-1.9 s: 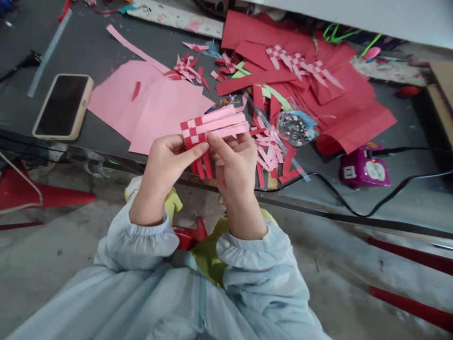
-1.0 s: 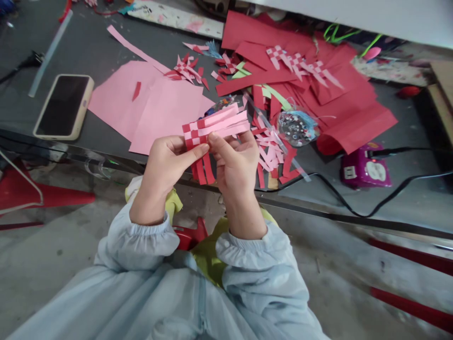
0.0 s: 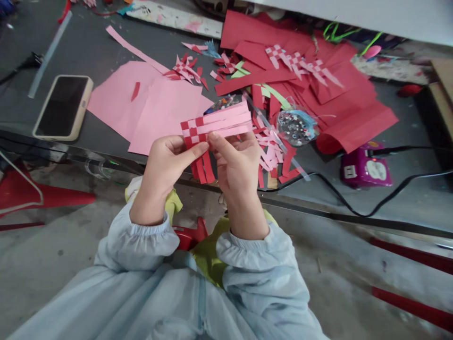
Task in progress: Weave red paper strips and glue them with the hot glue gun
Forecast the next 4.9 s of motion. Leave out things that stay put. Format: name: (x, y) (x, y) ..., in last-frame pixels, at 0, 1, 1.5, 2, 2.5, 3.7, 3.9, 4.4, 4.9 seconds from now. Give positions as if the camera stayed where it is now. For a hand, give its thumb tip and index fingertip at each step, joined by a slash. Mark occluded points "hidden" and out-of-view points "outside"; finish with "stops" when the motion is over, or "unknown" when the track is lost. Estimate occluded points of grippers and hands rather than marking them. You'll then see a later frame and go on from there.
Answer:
left hand: (218, 142)/(208, 149) (218, 147)/(211, 150) (218, 145)/(210, 150) (217, 146)/(210, 150) (217, 147)/(212, 149) (215, 139)/(206, 152) (214, 141)/(207, 150) (186, 116)/(196, 142) (197, 132)/(196, 137)
right hand: (210, 132)/(225, 125) (217, 127)/(228, 129) (218, 125)/(226, 131) (209, 132)/(224, 124) (209, 134)/(227, 127) (211, 132)/(221, 124) (212, 132)/(219, 130) (211, 128)/(217, 141) (209, 123)/(210, 133)

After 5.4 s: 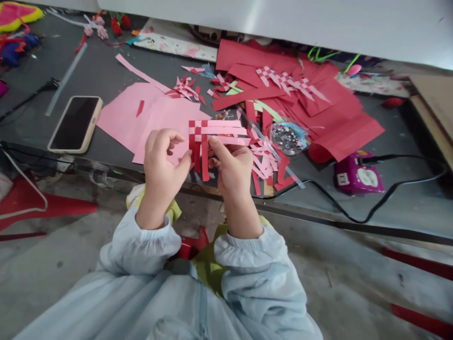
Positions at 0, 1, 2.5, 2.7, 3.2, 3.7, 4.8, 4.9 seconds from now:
red and pink woven paper strips: (207, 136) (198, 157) (187, 162) stops
left hand: (184, 153)/(186, 146) (163, 170)/(180, 171) (168, 173)/(184, 170) (167, 176)/(183, 174) (164, 173)/(178, 176) (172, 176)/(185, 174) stops
right hand: (211, 137)/(211, 141) (198, 149)/(200, 156) (189, 170)/(187, 167) (189, 170)/(187, 167) (190, 170)/(188, 167) (194, 178)/(192, 172) (202, 165)/(198, 168) (201, 160)/(197, 163)

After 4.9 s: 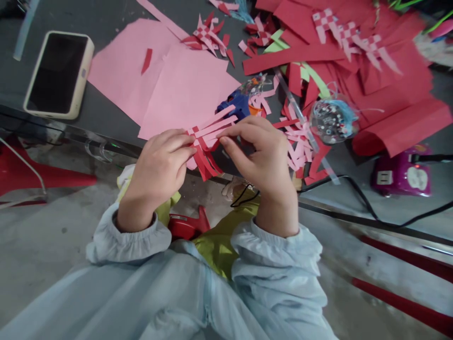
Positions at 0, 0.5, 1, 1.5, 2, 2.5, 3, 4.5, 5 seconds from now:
left hand: (187, 157)/(199, 154) (190, 156)/(201, 143) (201, 135)/(197, 143) (189, 147)/(199, 142) (189, 147)/(200, 143) (197, 148)/(200, 144) (201, 135)/(197, 143) stops
right hand: (223, 138)/(217, 143) (219, 117)/(209, 119) (229, 116)/(216, 113) (220, 167)/(217, 157) (223, 161)/(215, 165) (228, 147)/(220, 154) (236, 134)/(220, 129) (211, 146)/(206, 143) (212, 145)/(207, 145)

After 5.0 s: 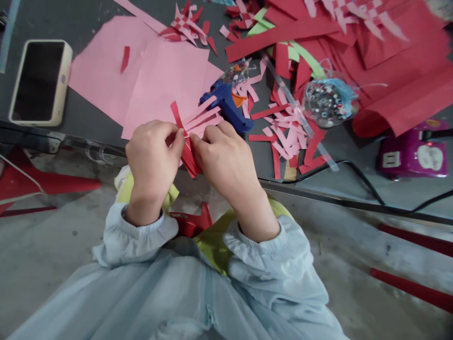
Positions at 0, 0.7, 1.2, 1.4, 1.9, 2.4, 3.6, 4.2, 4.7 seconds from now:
left hand: (182, 130)/(181, 141) (185, 138)/(183, 142) (184, 147)/(188, 148) (183, 150)/(187, 150) (184, 154)/(191, 146) (182, 155)/(188, 145) (179, 156)/(184, 134) (181, 159)/(190, 139) (175, 146)/(182, 124)
right hand: (197, 142)/(194, 141) (198, 144)/(193, 140) (200, 146)/(190, 135) (200, 147)/(191, 135) (202, 148)/(193, 136) (201, 150)/(193, 135) stops

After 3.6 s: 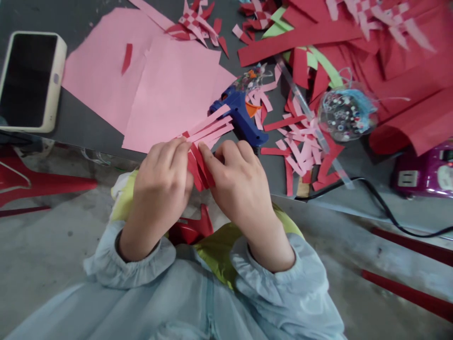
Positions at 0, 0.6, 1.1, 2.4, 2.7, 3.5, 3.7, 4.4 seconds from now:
red and pink woven paper strips: (198, 144) (198, 144) (197, 145) (194, 137) (194, 138) (193, 142) (190, 148) (218, 145)
left hand: (186, 168)/(191, 144) (187, 171)/(197, 149) (182, 158)/(190, 133) (179, 140)/(184, 124) (178, 140)/(189, 125) (180, 141)/(185, 123) (171, 148)/(179, 134) (200, 150)/(205, 139)
right hand: (215, 161)/(201, 141) (215, 163)/(201, 143) (213, 163)/(200, 142) (208, 159)/(195, 142) (207, 160)/(195, 143) (207, 160)/(196, 142) (207, 164)/(197, 150) (217, 142)/(220, 159)

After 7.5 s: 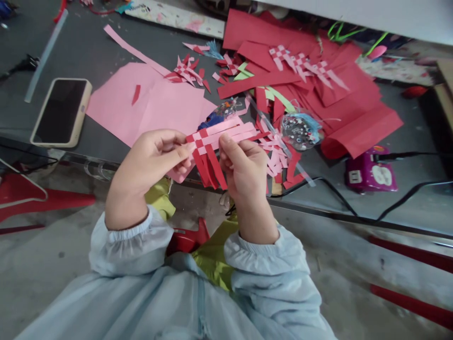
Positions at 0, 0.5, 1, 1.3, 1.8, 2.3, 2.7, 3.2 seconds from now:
red and pink woven paper strips: (214, 144) (208, 136) (211, 133) (207, 138) (205, 142) (202, 127) (181, 142) (181, 155)
left hand: (200, 146)/(193, 153) (188, 146)/(194, 134) (184, 144)/(201, 128) (191, 133)/(188, 130) (192, 135)/(185, 140) (178, 131)/(182, 123) (169, 139)/(177, 137) (168, 151)/(175, 136)
right hand: (221, 133)/(226, 159) (225, 140)/(220, 134) (238, 134)/(224, 123) (252, 127)/(223, 135) (241, 136)/(230, 141) (253, 124)/(232, 133) (257, 131)/(243, 134) (235, 150)/(237, 145)

